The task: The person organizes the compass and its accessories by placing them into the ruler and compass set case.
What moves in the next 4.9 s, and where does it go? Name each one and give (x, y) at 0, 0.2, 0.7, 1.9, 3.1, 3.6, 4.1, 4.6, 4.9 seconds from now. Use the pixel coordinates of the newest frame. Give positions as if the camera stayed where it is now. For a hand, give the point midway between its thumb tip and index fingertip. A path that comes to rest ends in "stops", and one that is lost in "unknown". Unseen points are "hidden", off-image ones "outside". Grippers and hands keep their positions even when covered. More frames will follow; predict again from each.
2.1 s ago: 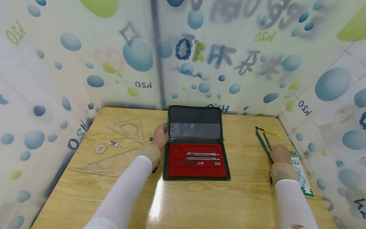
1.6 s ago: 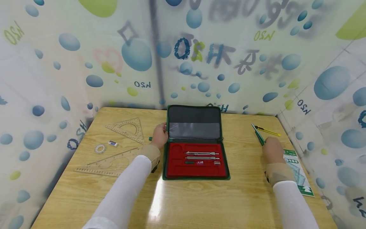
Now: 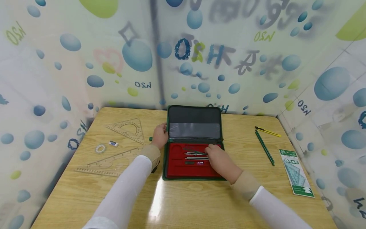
green pencil: (201, 153) (196, 159) (196, 168) stops
green pencil: (265, 148) (265, 148) (265, 148) (265, 148) (265, 148) (265, 148) (264, 148) (262, 143) (254, 139)
right hand: (204, 155) (199, 162) (198, 167) (197, 168) (261, 148) (267, 155) (267, 156) (265, 150) (257, 146)

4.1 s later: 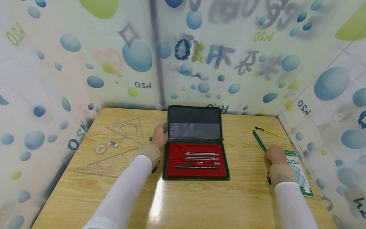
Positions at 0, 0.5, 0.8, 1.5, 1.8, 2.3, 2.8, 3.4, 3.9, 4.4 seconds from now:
green pencil: (264, 148) (262, 143) (253, 139) (227, 142) (215, 144) (198, 158) (196, 168) stops
right hand: (267, 156) (264, 150) (257, 146) (228, 145) (219, 149) (205, 162) (202, 169) stops

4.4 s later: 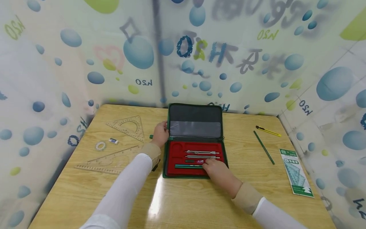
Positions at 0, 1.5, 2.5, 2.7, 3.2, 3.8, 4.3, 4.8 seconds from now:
green pencil: (264, 148) (264, 148) (264, 147) (263, 146) (255, 142) (237, 140) (210, 149) (198, 164)
right hand: (203, 168) (206, 164) (268, 154) (267, 154) (261, 154) (241, 147) (219, 154) (207, 166)

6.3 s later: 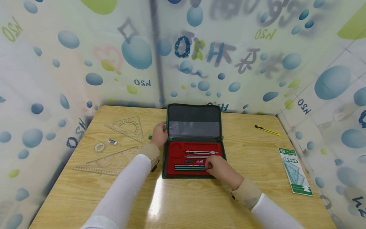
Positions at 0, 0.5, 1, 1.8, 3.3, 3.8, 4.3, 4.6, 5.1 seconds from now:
yellow utility knife: (267, 130) (267, 130) (267, 130) (267, 130) (264, 132) (253, 143) (250, 149) (235, 143) (205, 146)
right hand: (204, 171) (204, 171) (207, 164) (263, 137) (258, 135) (252, 143) (248, 150) (232, 144) (200, 146)

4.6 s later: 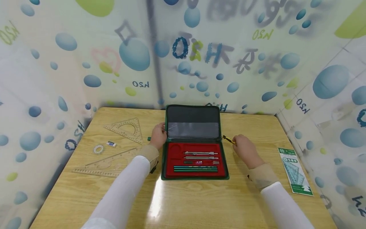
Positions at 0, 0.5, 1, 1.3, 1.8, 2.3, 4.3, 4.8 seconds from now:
yellow utility knife: (234, 143) (204, 147) stops
right hand: (231, 144) (199, 147) (196, 147) (198, 147) (200, 147) (202, 148) unknown

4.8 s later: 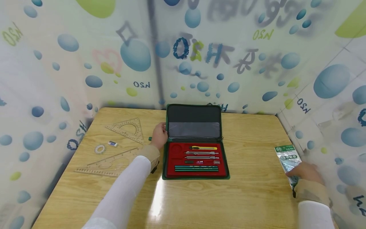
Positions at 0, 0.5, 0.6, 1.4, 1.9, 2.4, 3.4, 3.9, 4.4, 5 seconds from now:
green and white ruler set packet: hidden hidden (273, 151) (208, 120) (193, 118) (194, 119) (196, 130) stops

